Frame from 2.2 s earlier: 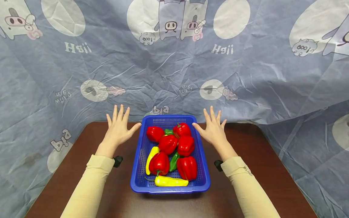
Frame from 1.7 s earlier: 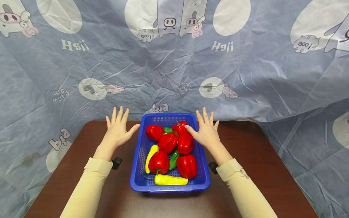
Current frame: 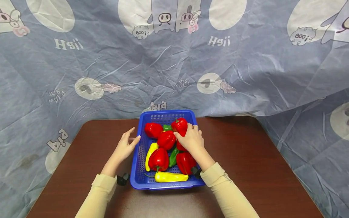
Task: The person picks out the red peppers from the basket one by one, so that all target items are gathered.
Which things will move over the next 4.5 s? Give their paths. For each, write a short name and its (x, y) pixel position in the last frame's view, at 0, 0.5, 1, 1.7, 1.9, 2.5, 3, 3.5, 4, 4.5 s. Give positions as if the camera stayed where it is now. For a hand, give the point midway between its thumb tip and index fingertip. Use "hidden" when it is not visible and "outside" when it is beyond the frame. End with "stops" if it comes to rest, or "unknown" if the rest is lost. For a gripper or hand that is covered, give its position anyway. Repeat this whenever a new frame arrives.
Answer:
red bell pepper: (181, 146) (181, 147) (181, 146) (186, 136) (190, 129) (210, 123) (215, 129) (212, 133) stops
right hand: (186, 129) (186, 133) (187, 135) (193, 129) (199, 123) (221, 119) (226, 127) (223, 132) stops

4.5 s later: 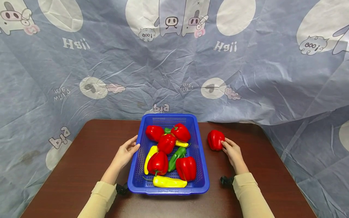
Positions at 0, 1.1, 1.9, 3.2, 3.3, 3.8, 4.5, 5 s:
red bell pepper: (181, 133) (181, 133) (181, 133) (179, 130) (179, 130) (180, 129) (185, 123) (210, 121)
right hand: (227, 140) (205, 111) (187, 124) (184, 131) (184, 131) (185, 128) (194, 119) (221, 117)

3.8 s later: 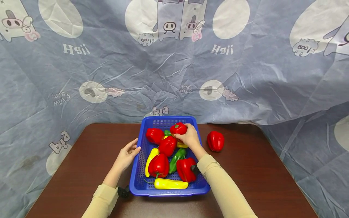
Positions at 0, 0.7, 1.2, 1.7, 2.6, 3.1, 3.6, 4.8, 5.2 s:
red bell pepper: (179, 130) (185, 125) (208, 122) (231, 129) (234, 141) (232, 141) stops
right hand: (184, 129) (193, 121) (220, 118) (240, 126) (244, 139) (243, 139) (243, 139) (244, 131) (229, 118)

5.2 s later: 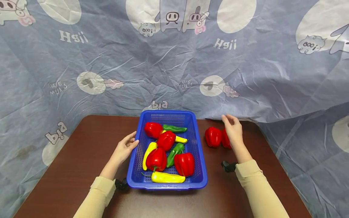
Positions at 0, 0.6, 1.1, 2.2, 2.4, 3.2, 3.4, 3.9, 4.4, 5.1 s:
red bell pepper: (166, 140) (166, 140) (166, 140) (165, 141) (166, 141) (183, 124) (192, 122) (211, 130) (220, 146) (220, 155)
right hand: (229, 115) (191, 110) (169, 122) (167, 138) (168, 138) (190, 120) (200, 120) (222, 128) (230, 143) (229, 151)

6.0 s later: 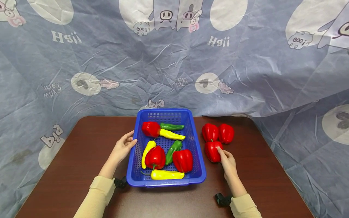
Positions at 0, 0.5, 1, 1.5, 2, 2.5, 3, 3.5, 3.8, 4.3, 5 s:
red bell pepper: (183, 160) (183, 160) (183, 160) (183, 160) (183, 160) (183, 160) (180, 158) (180, 156) (181, 152) (200, 138) (234, 140)
right hand: (226, 149) (227, 148) (228, 135) (207, 128) (183, 144) (181, 153) (184, 159) (184, 155) (185, 149) (203, 135) (240, 135)

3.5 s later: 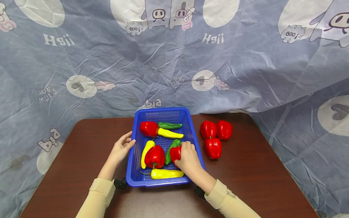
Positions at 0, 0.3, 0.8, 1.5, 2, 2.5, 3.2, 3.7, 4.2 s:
red bell pepper: (177, 154) (178, 150) (195, 136) (230, 137) (234, 144) (231, 148) stops
right hand: (182, 153) (183, 147) (200, 133) (237, 131) (241, 139) (236, 144) (237, 143) (237, 143) (239, 141)

